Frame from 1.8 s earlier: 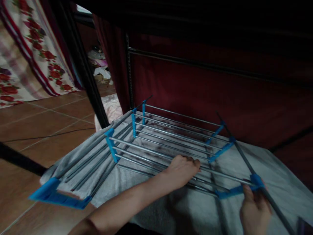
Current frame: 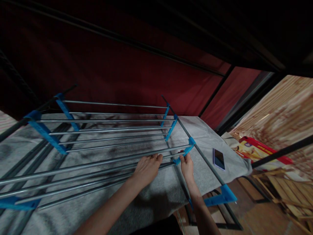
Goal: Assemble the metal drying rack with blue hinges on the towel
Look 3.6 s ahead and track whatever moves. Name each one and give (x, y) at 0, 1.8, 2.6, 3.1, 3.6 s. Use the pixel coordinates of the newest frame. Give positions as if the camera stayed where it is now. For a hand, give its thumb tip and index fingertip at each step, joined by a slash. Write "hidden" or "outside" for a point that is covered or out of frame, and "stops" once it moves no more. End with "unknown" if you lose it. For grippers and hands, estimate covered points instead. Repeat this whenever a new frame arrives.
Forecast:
metal rack with blue connectors: (122, 140) (133, 145) (123, 141) stops
silver metal rod: (120, 174) (118, 181) (115, 177) stops
left hand: (155, 162)/(161, 161) (127, 173)/(124, 171) (137, 182)/(141, 173) (144, 172)/(147, 169) (143, 172)/(148, 167)
right hand: (181, 156)/(181, 154) (181, 159)/(184, 161) (177, 166)/(177, 158) (176, 165)/(176, 159) (177, 161)/(177, 157)

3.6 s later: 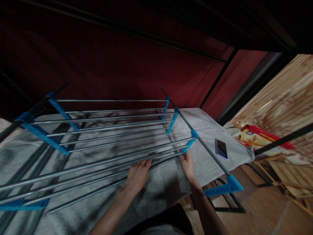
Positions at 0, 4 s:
metal rack with blue connectors: (123, 136) (132, 142)
silver metal rod: (122, 180) (131, 180)
left hand: (147, 166)/(151, 162) (26, 212)/(32, 201)
right hand: (180, 154)/(179, 150) (172, 157)/(172, 157)

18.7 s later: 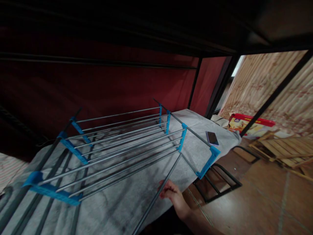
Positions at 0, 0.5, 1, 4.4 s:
silver metal rod: (156, 197) (155, 200) (145, 200) (132, 188)
right hand: (163, 194)/(160, 188) (172, 181)/(172, 181) (174, 185)/(173, 185) (191, 161)/(192, 163)

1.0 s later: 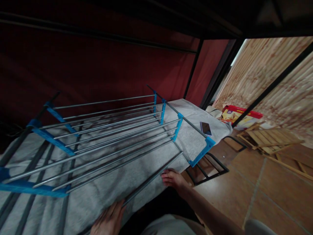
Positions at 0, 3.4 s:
silver metal rod: (137, 191) (124, 180)
right hand: (167, 174)/(165, 173) (184, 150)/(185, 152)

